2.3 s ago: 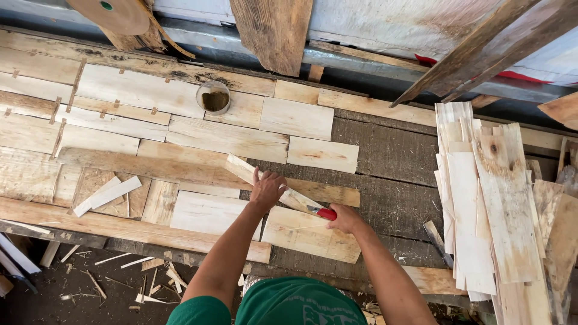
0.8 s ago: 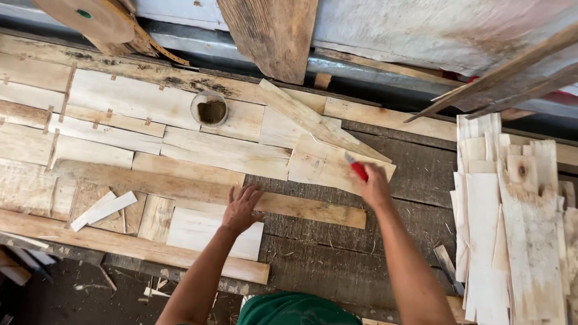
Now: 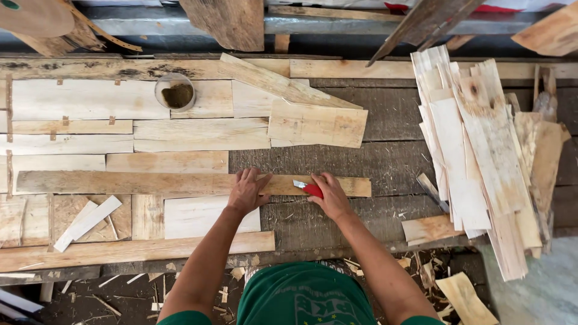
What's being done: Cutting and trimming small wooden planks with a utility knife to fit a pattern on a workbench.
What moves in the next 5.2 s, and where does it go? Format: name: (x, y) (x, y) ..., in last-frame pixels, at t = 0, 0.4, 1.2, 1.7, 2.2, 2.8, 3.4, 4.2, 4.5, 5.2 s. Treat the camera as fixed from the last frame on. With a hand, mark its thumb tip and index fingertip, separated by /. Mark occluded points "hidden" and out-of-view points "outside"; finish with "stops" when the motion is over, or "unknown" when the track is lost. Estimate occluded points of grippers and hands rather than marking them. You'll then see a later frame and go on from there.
red utility knife: (310, 189) (343, 202) (416, 216) (413, 213) (408, 190) (399, 218) (391, 220) (391, 224) stops
long narrow tan wooden slat: (194, 184) (216, 191) (289, 207) (294, 209) (314, 215) (340, 220) (338, 221) (340, 223) (339, 225) (337, 240)
short reddish veneer piece: (430, 229) (430, 229) (430, 229) (430, 229) (433, 204) (437, 201) stops
left hand: (269, 197)/(270, 173) (292, 210)/(296, 188) (317, 218)/(319, 195) (315, 220)/(318, 195) (358, 229)/(361, 207) (382, 233)/(383, 212) (381, 233)/(378, 219) (371, 234)/(372, 211) (361, 235)/(361, 210) (369, 242)/(366, 217)
right hand: (308, 200)/(314, 173) (333, 212)/(349, 188) (413, 230)/(428, 202) (420, 227)/(425, 200) (409, 199)/(413, 193) (398, 231)/(402, 213) (396, 234)/(397, 211) (396, 235)/(396, 211) (397, 236)/(396, 213) (402, 236)/(399, 212)

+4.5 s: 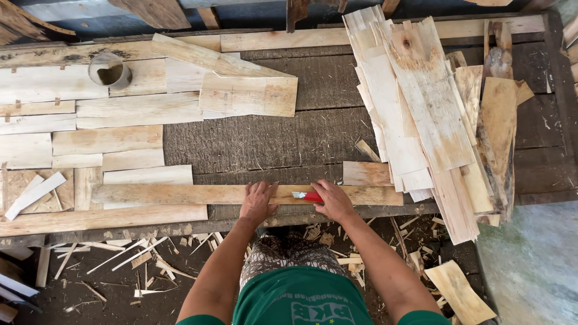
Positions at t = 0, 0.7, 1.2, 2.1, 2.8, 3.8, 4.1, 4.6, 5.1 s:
red utility knife: (309, 196) (313, 197) (330, 197) (332, 183) (296, 187) (334, 181) (333, 181) (330, 182) (323, 187)
long narrow tan wooden slat: (246, 194) (243, 208) (259, 202) (290, 201) (292, 202) (311, 199) stops
left hand: (277, 206)/(276, 181) (284, 212)/(281, 188) (283, 213)/(277, 186) (260, 202)/(257, 193) (272, 197)/(272, 196) (269, 201)/(263, 192) stops
right hand: (315, 206)/(314, 183) (321, 207)/(319, 182) (334, 210)/(335, 186) (332, 191)/(336, 184) (294, 194)/(303, 190) (331, 188)/(340, 187) (329, 188)/(339, 187) (327, 188)/(336, 187) (318, 198)/(330, 186)

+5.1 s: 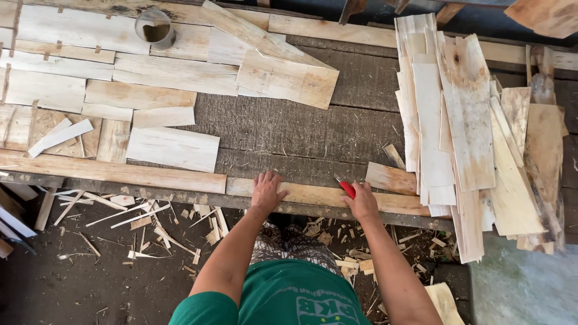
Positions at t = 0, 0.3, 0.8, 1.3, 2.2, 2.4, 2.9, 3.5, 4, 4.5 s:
red utility knife: (346, 188) (345, 187) (290, 184) (255, 185) (254, 183) (254, 184) (254, 184) (257, 173) (236, 182) (228, 189)
long narrow tan wooden slat: (329, 196) (331, 197) (326, 201) (316, 203) (314, 205) (315, 204) (319, 204) (321, 198) (310, 196) (312, 199)
left hand: (289, 193)/(283, 179) (287, 194)/(281, 181) (226, 184)/(227, 177) (215, 192)/(215, 181) (209, 194)/(208, 183) (210, 194)/(209, 183) (212, 194)/(214, 179) (212, 198)/(210, 183) (211, 198)/(220, 174) (211, 198)/(226, 182)
right hand: (340, 198)/(353, 188) (336, 195)/(348, 188) (285, 190)/(294, 182) (249, 193)/(261, 187) (247, 192)/(260, 186) (247, 192)/(260, 185) (251, 193)/(262, 184) (255, 181)/(264, 176) (236, 191)/(239, 182) (225, 206)/(236, 182)

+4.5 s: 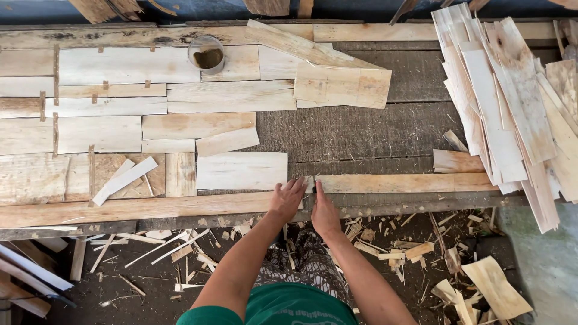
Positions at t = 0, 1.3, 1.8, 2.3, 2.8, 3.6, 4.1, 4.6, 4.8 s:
right hand: (316, 204)/(321, 180) (309, 203)/(317, 178) (309, 202)/(316, 180) (309, 210)/(317, 187) (312, 220)/(320, 199) (312, 200)/(318, 176) (310, 200)/(317, 177) (309, 207)/(316, 184) (311, 211)/(317, 188)

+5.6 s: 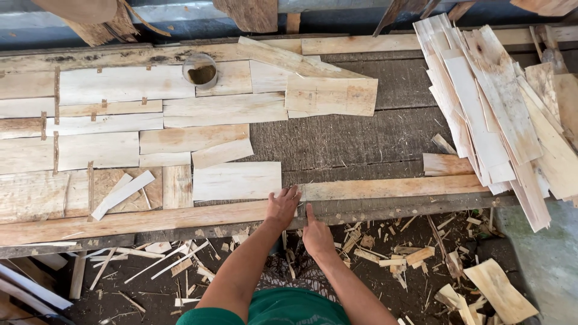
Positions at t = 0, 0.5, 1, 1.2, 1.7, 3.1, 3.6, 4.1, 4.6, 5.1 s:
right hand: (306, 226)/(314, 205) (306, 228)/(313, 205) (310, 221)/(314, 198) (306, 209)/(311, 187) (305, 207)/(311, 185) (305, 205)/(312, 185) (304, 215)/(308, 193) (308, 224)/(313, 201) (305, 207)/(310, 186) (306, 201)/(307, 181)

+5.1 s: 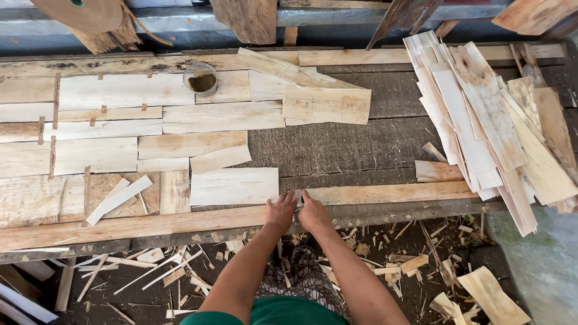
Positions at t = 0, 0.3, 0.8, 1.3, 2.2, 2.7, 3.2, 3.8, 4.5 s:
red utility knife: hidden hidden hidden (305, 201) (305, 201) hidden hidden hidden (316, 189)
left hand: (288, 214)/(296, 196) (289, 216)/(296, 196) (288, 213)/(296, 196) (288, 217)/(297, 196) (288, 217)/(297, 197) (290, 214)/(297, 196) (290, 215)/(296, 196) (290, 213)/(297, 198) (299, 203)/(291, 185)
right hand: (305, 207)/(307, 188) (304, 219)/(306, 198) (308, 226)/(313, 204) (306, 212)/(310, 191) (305, 212)/(310, 191) (305, 208)/(308, 189) (303, 219)/(307, 197) (308, 234)/(313, 212) (317, 207)/(324, 190)

